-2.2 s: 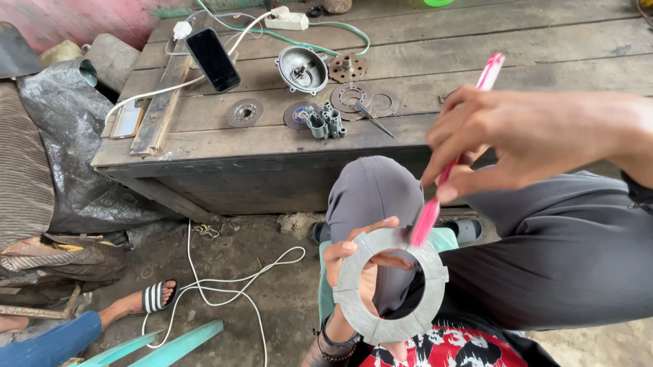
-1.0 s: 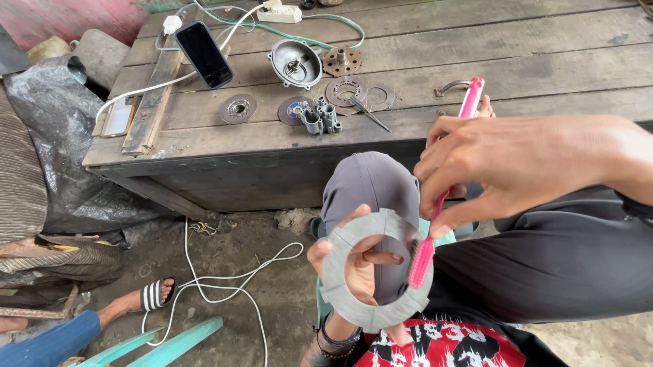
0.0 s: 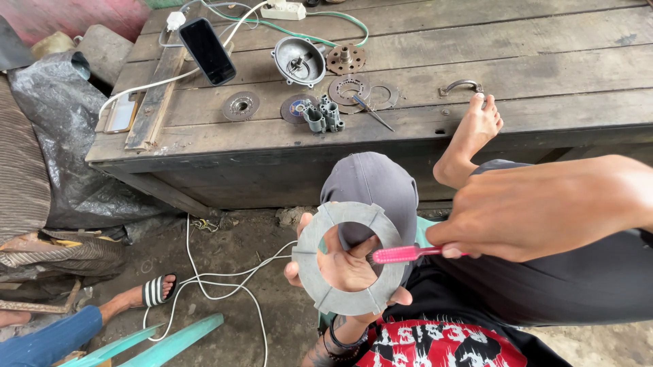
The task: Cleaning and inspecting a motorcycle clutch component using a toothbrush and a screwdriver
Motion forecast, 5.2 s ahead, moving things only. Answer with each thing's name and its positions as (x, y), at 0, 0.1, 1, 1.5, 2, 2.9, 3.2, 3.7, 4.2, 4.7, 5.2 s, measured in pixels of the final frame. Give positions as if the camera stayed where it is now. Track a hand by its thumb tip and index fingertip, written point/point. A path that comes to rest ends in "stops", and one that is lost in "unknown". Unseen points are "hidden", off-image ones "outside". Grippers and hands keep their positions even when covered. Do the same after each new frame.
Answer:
gray ring-shaped clutch plate: (350, 258) (348, 258) (356, 258) (370, 263) (402, 292) (419, 280) (419, 288) (411, 308) (395, 298) (378, 309) (373, 282)
pink toothbrush: (464, 251) (463, 251) (483, 254) (470, 273) (456, 218) (453, 176) (444, 199) (465, 165) (454, 150) (492, 152) (450, 214)
left hand: (405, 301)/(330, 248) (351, 338)/(342, 273) (418, 308)/(389, 234) (320, 264)/(331, 217) (405, 323)/(355, 288) (371, 294)/(412, 252) (397, 260)/(392, 228) (403, 266)/(427, 254) (377, 342)/(393, 256) (394, 280)/(371, 258) (395, 353)/(327, 248)
right hand: (451, 254)/(488, 245) (450, 254)/(487, 247) (471, 265)/(509, 257) (459, 283)/(491, 271) (441, 281)/(432, 251) (419, 262)/(449, 217) (420, 286)/(443, 236) (434, 262)/(460, 213) (435, 239)/(440, 201) (448, 220)/(451, 190) (432, 215)/(458, 207)

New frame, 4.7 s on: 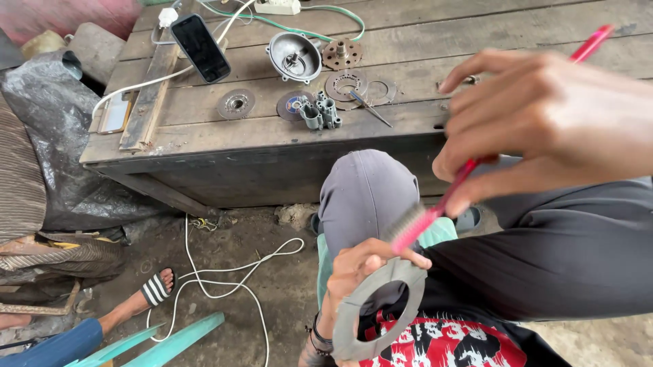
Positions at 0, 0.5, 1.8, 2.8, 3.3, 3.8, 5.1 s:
gray ring-shaped clutch plate: (379, 309) (373, 281) (351, 260) (360, 275) (369, 281) (366, 279) (362, 280)
pink toothbrush: (497, 143) (451, 208) (463, 208) (455, 193) (432, 202) (476, 94) (444, 166)
left hand: (395, 278)/(370, 257) (397, 352)/(325, 247) (364, 339)/(301, 236) (370, 354)/(314, 238) (384, 359)/(321, 245) (374, 353)/(314, 239) (399, 341)/(308, 254)
right hand: (451, 216)/(454, 184) (432, 209)/(460, 201) (444, 225)/(467, 207) (444, 245)/(440, 234) (427, 304)/(441, 239) (440, 199)/(467, 157) (438, 282)/(450, 199)

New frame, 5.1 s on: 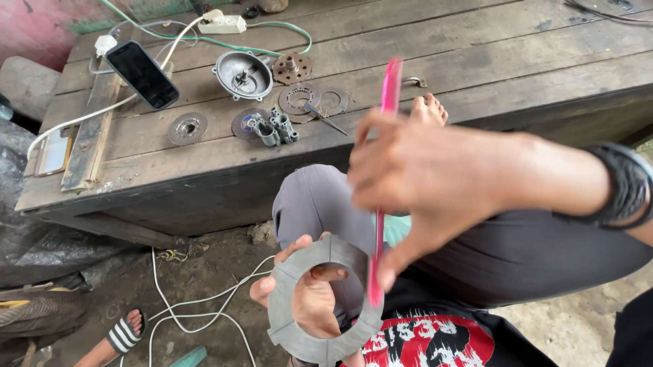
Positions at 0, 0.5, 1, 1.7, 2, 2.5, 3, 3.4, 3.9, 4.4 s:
pink toothbrush: (384, 181) (381, 193) (383, 148) (384, 147) (381, 185) (390, 167) (381, 205) (380, 205) (383, 180) (382, 170)
left hand: (368, 359)/(267, 284) (361, 362)/(261, 282) (362, 361)/(265, 290) outside/(265, 290) (370, 363)/(271, 288) outside/(272, 288) (345, 336)/(277, 285) (380, 359)/(274, 289) (377, 354)/(277, 280) (375, 362)/(277, 281)
right hand: (390, 298)/(395, 212) (391, 304)/(386, 223) (375, 247)/(394, 173) (377, 253)/(391, 175) (382, 284)/(390, 209) (390, 256)/(405, 186) (387, 311)/(386, 226) (387, 310)/(395, 225) (386, 271)/(398, 196) (378, 257)/(386, 195)

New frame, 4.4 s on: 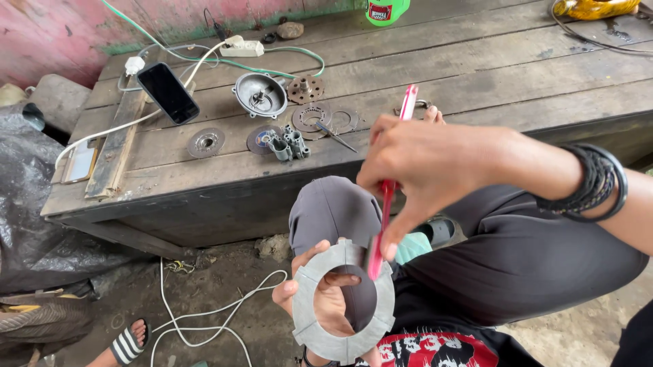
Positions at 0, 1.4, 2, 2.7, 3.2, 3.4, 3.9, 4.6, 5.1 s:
pink toothbrush: (391, 182) (394, 171) (388, 201) (391, 209) (390, 193) (395, 193) (396, 182) (395, 182) (401, 161)
left hand: (382, 365)/(291, 283) (382, 365)/(289, 284) (389, 359)/(290, 286) (384, 365)/(298, 283) (388, 361)/(294, 282) (387, 359)/(296, 283) (353, 337)/(302, 280) (370, 358)/(300, 280) (384, 362)/(296, 281)
right hand: (387, 262)/(395, 206) (385, 250)/(407, 187) (393, 284)/(397, 217) (393, 296)/(403, 222) (386, 277)/(403, 207) (391, 282)/(407, 209) (388, 264)/(407, 196) (390, 261)/(410, 192) (389, 240)/(413, 178)

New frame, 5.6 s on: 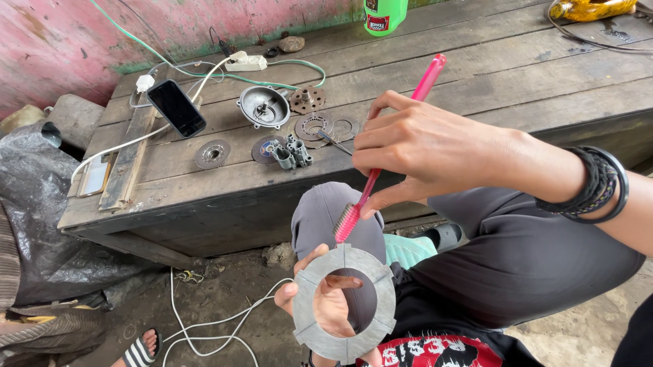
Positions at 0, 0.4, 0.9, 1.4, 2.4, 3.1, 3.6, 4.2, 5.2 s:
gray ring-shaped clutch plate: (344, 303) (344, 300) (344, 298) (343, 299) (348, 304) (369, 286) (366, 261) stops
pink toothbrush: (389, 148) (376, 178) (383, 211) (390, 207) (394, 201) (388, 170) (384, 165) (378, 167) (393, 134)
left hand: (298, 299)/(290, 291) (369, 353)/(288, 284) (294, 281)/(324, 245) (294, 280)/(322, 243) (301, 298)/(299, 287) (420, 310)/(338, 285) (408, 286)/(325, 243) stops
right hand: (362, 220)/(384, 174) (348, 203)/(365, 189) (349, 230)/(365, 218) (360, 227)/(368, 214) (374, 229)/(384, 227) (376, 248)/(381, 204) (369, 231)/(386, 197) (365, 241)/(384, 199) (378, 200)/(394, 166)

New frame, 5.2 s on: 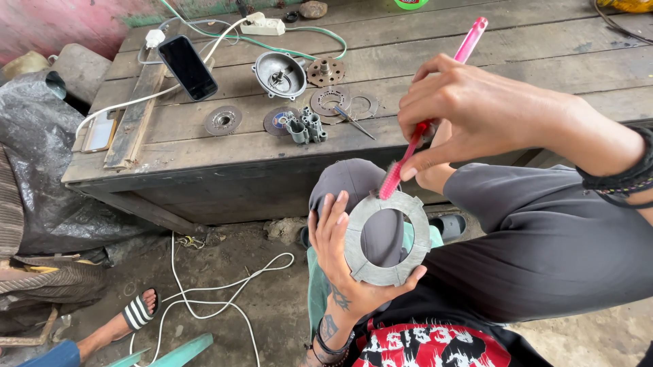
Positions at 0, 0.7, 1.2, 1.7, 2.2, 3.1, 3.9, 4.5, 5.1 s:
gray ring-shaped clutch plate: (387, 239) (387, 238) (387, 239) (386, 239) (387, 239) (354, 248) (352, 252) (355, 248) (353, 245)
pink toothbrush: (431, 110) (445, 128) (447, 154) (444, 152) (441, 158) (429, 158) (444, 151) (434, 158) (437, 154)
left hand: (426, 268)/(344, 216) (428, 270)/(346, 220) (425, 272)/(345, 222) (426, 271)/(347, 225) (427, 271)/(348, 226) (405, 269)/(309, 251) (410, 275)/(318, 237) (408, 276)/(302, 236) (404, 273)/(295, 248)
right hand: (405, 181)/(426, 146) (424, 192)/(451, 165) (436, 222)/(442, 193) (431, 223)/(444, 190) (432, 226)/(451, 189) (412, 231)/(422, 188) (421, 223)/(448, 194) (412, 236)/(437, 194) (419, 234)/(437, 193)

